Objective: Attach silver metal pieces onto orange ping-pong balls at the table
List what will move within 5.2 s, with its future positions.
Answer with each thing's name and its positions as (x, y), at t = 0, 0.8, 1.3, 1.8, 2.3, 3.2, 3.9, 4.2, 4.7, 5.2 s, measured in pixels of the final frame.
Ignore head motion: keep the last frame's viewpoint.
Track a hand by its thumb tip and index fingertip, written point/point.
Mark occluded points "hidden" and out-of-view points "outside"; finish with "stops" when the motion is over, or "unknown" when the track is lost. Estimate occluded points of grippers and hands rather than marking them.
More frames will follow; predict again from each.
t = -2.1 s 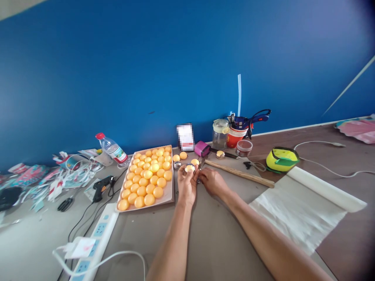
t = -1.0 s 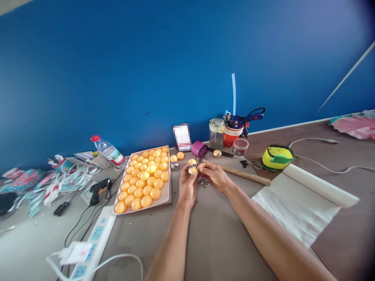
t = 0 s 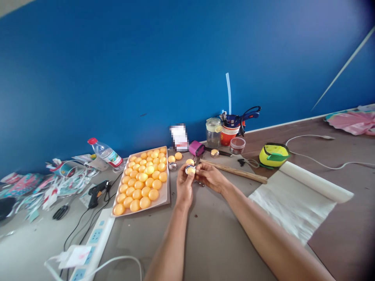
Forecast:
orange ping-pong ball with silver studs: (190, 170) (182, 168) (185, 169) (187, 169) (188, 169) (191, 170) (190, 171) (183, 170) stops
left hand: (193, 172)/(189, 164) (184, 169)/(179, 164) (187, 169)/(182, 164) (190, 170)/(185, 164) (190, 170)/(186, 164) (194, 172)/(190, 164) (192, 172)/(189, 165) (185, 168)/(181, 164) (186, 169)/(182, 165) (186, 170)/(185, 165)
right hand: (195, 170)/(199, 170) (201, 175)/(197, 175) (202, 169)/(199, 169) (197, 167)/(197, 166) (199, 165)/(202, 166) (197, 169)/(199, 171) (196, 168)/(200, 171) (203, 174)/(199, 175) (202, 175)/(200, 176) (197, 169)/(196, 168)

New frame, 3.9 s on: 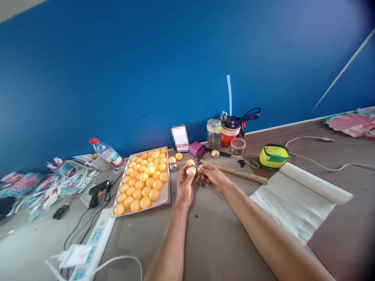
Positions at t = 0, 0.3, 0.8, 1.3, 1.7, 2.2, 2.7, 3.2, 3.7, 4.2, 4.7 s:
orange ping-pong ball with silver studs: (191, 171) (184, 170) (185, 169) (187, 170) (189, 169) (191, 171) (192, 172) (187, 169) (188, 169) (188, 169) (191, 169)
left hand: (192, 172)/(190, 165) (185, 169)/(181, 164) (187, 169)/(182, 165) (187, 170)/(186, 165) (190, 170)/(187, 166) (192, 172)/(188, 166) (194, 173)/(190, 167) (189, 170)/(184, 166) (189, 170)/(184, 164) (189, 170)/(185, 164) (192, 171)/(188, 164)
right hand: (197, 168)/(200, 171) (203, 175)/(199, 175) (203, 176)/(200, 177) (198, 170)/(197, 169) (194, 170)/(197, 171) (195, 170)/(198, 172) (195, 172)/(200, 172) (198, 180)/(196, 177) (198, 178)/(197, 180) (196, 168)/(197, 169) (196, 169)/(198, 170)

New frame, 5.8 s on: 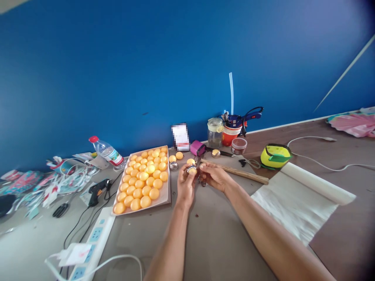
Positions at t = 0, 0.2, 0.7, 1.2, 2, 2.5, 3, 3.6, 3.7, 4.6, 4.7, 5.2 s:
orange ping-pong ball with silver studs: (191, 171) (188, 169) (185, 168) (186, 167) (187, 168) (189, 169) (192, 170) (191, 169) (187, 168) stops
right hand: (199, 167)/(203, 170) (199, 173)/(199, 173) (200, 180)/(196, 178) (200, 178)/(197, 176) (198, 167)/(198, 169) (197, 168)/(199, 169) (196, 169)/(199, 171) (197, 168)/(200, 171) (197, 172)/(198, 174) (198, 181)/(197, 180) (199, 179)/(198, 181) (199, 176)/(199, 178)

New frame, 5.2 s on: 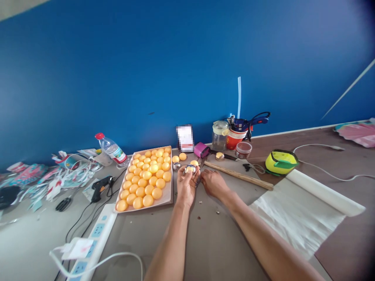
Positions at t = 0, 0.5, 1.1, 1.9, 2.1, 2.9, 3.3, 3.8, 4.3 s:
right hand: (202, 178)/(202, 180) (205, 179)/(203, 180) (203, 171)/(203, 173) (201, 170)/(202, 170) (199, 171)/(201, 173) (201, 173)/(202, 173) (201, 173)/(202, 172) (199, 182)/(198, 184) (203, 179)/(201, 177)

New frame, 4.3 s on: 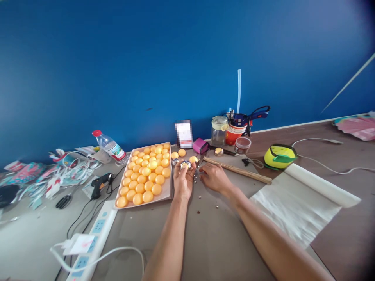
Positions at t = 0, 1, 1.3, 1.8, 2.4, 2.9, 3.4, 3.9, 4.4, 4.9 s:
left hand: (188, 165)/(183, 161) (183, 164)/(181, 162) (185, 164)/(183, 161) (187, 165)/(185, 161) (187, 165)/(185, 161) (189, 165)/(187, 161) (190, 166)/(188, 161) (191, 167)/(190, 162) (192, 168)/(190, 163) (180, 165)/(178, 161)
right hand: (202, 175)/(200, 173) (198, 174)/(196, 176) (202, 166)/(201, 166) (201, 169)/(200, 171) (199, 168)/(197, 171) (199, 166)/(200, 168) (196, 168)/(198, 170) (196, 168)/(199, 170) (196, 169)/(199, 170) (195, 181)/(192, 182)

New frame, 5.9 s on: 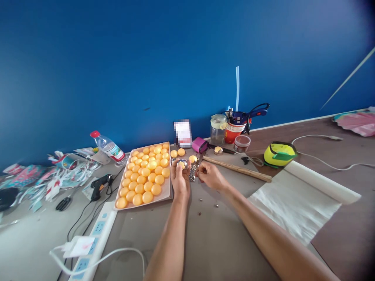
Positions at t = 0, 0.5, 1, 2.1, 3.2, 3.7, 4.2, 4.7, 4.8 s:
orange ping-pong ball with silver studs: (182, 165) (186, 165) (189, 165) (192, 166) (184, 165) stops
small silver metal piece: (198, 171) (194, 164) (193, 164) hidden hidden hidden hidden hidden hidden
left hand: (181, 163)/(179, 160) (185, 163)/(184, 160) (189, 165)/(187, 160) (192, 167)/(189, 163) (182, 164)/(180, 162) stops
right hand: (199, 175)/(200, 174) (198, 167)/(197, 166) (193, 169)/(196, 171) (194, 168)/(199, 171) (199, 173)/(199, 176) (201, 170)/(200, 174) (201, 172)/(200, 175) (199, 172)/(198, 174) (198, 173)/(197, 173)

